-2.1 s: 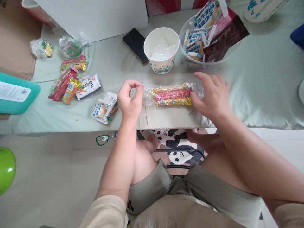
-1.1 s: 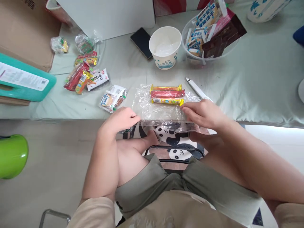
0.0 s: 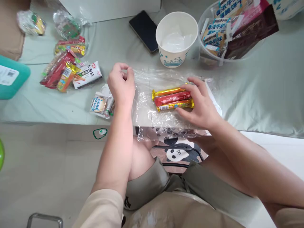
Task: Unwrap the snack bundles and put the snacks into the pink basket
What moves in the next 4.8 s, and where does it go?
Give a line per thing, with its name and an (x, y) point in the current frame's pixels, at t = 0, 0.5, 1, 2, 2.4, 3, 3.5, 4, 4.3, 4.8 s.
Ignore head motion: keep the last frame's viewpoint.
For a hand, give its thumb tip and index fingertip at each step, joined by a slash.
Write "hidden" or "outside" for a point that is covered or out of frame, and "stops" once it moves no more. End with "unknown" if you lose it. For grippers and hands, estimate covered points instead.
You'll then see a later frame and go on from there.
clear plastic wrap: (164, 106) (168, 109) (174, 106) (188, 101) (187, 103) (180, 100) (178, 105) (180, 125) (178, 121) (193, 109)
bunch of red and gold snack bars: (173, 99) (169, 97) (192, 82) (234, 14) (239, 20) stops
right hand: (178, 108)/(177, 87) (175, 106)/(165, 90) (187, 99)/(183, 76) (249, 0)/(230, 7) (222, 97)/(212, 85) (210, 85)/(209, 69) (203, 128)/(200, 129) (213, 137)/(221, 143) (215, 125)/(222, 133) (219, 112)/(225, 115)

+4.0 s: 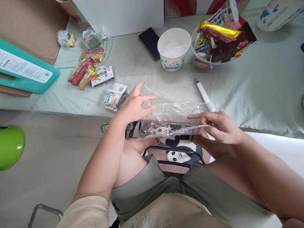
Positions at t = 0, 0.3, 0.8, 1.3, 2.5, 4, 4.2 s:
clear plastic wrap: (175, 117) (173, 115) (186, 104) (185, 102) (181, 100) (176, 105) (176, 108)
left hand: (154, 107)/(155, 100) (152, 93)/(153, 81) (155, 129)/(164, 108) (154, 118)/(165, 106) (150, 109)/(152, 108) (149, 93)/(147, 92) (137, 80)/(140, 88)
right hand: (203, 127)/(208, 132) (204, 118)/(210, 124) (209, 107)/(214, 110) (211, 107)/(218, 111) (212, 100)/(214, 102) (203, 103)/(206, 105) (202, 101)/(203, 102)

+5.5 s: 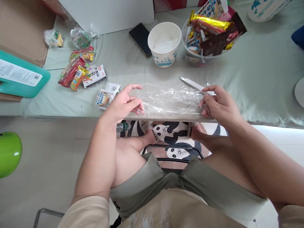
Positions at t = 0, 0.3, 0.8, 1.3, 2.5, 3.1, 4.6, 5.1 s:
clear plastic wrap: (172, 103) (172, 104) (175, 105) (175, 106) (171, 106) (181, 119) (179, 121) (178, 118)
left hand: (142, 102)/(143, 90) (141, 109)/(142, 96) (142, 106)/(144, 96) (143, 106)/(142, 94) (160, 114)/(160, 98) (144, 96)/(149, 84) (164, 102)/(169, 106) (170, 104)/(168, 103)
right hand: (199, 96)/(202, 93) (200, 95)/(202, 92) (207, 98)/(208, 89) (211, 102)/(203, 97) (179, 120)/(173, 109) (203, 99)/(204, 105) (195, 96)/(197, 99) (203, 92)/(194, 99)

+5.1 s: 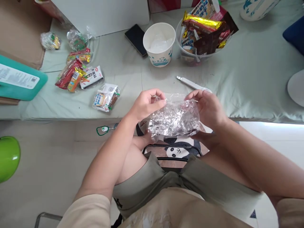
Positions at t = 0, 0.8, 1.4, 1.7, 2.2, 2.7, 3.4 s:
clear plastic wrap: (174, 117) (175, 99) (179, 110) (175, 107) (177, 111) (183, 105) (174, 94)
left hand: (166, 103)/(164, 102) (173, 102)/(165, 101) (167, 100)/(166, 100) (168, 107)/(164, 100) (174, 103)/(171, 85) (181, 106)/(177, 104) (175, 101)/(166, 81)
right hand: (197, 90)/(189, 97) (188, 98)/(187, 95) (191, 99)/(190, 104) (186, 104)/(185, 112) (177, 115)/(180, 118) (184, 106)/(182, 103) (179, 98)/(183, 86)

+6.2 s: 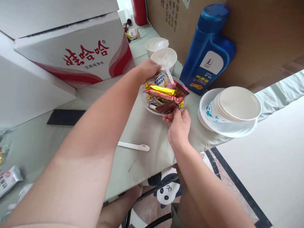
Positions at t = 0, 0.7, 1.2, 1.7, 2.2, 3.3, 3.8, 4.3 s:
clear plastic tub of snacks: (164, 97) (162, 72) (161, 55) (158, 48) stops
right hand: (175, 107)/(176, 113) (173, 98)/(170, 93) (177, 99)/(173, 97) (173, 98)/(167, 99) (106, 135)/(109, 132) outside outside outside

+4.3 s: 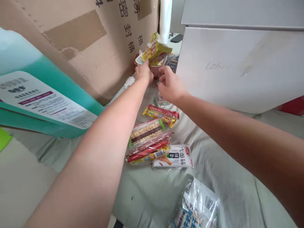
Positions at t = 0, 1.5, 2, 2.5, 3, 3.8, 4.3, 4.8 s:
wrapped bundle of yellow snack packets: (158, 51) (207, 54) hidden outside hidden outside outside hidden
right hand: (162, 87)/(156, 76) (207, 151)/(184, 111) unknown

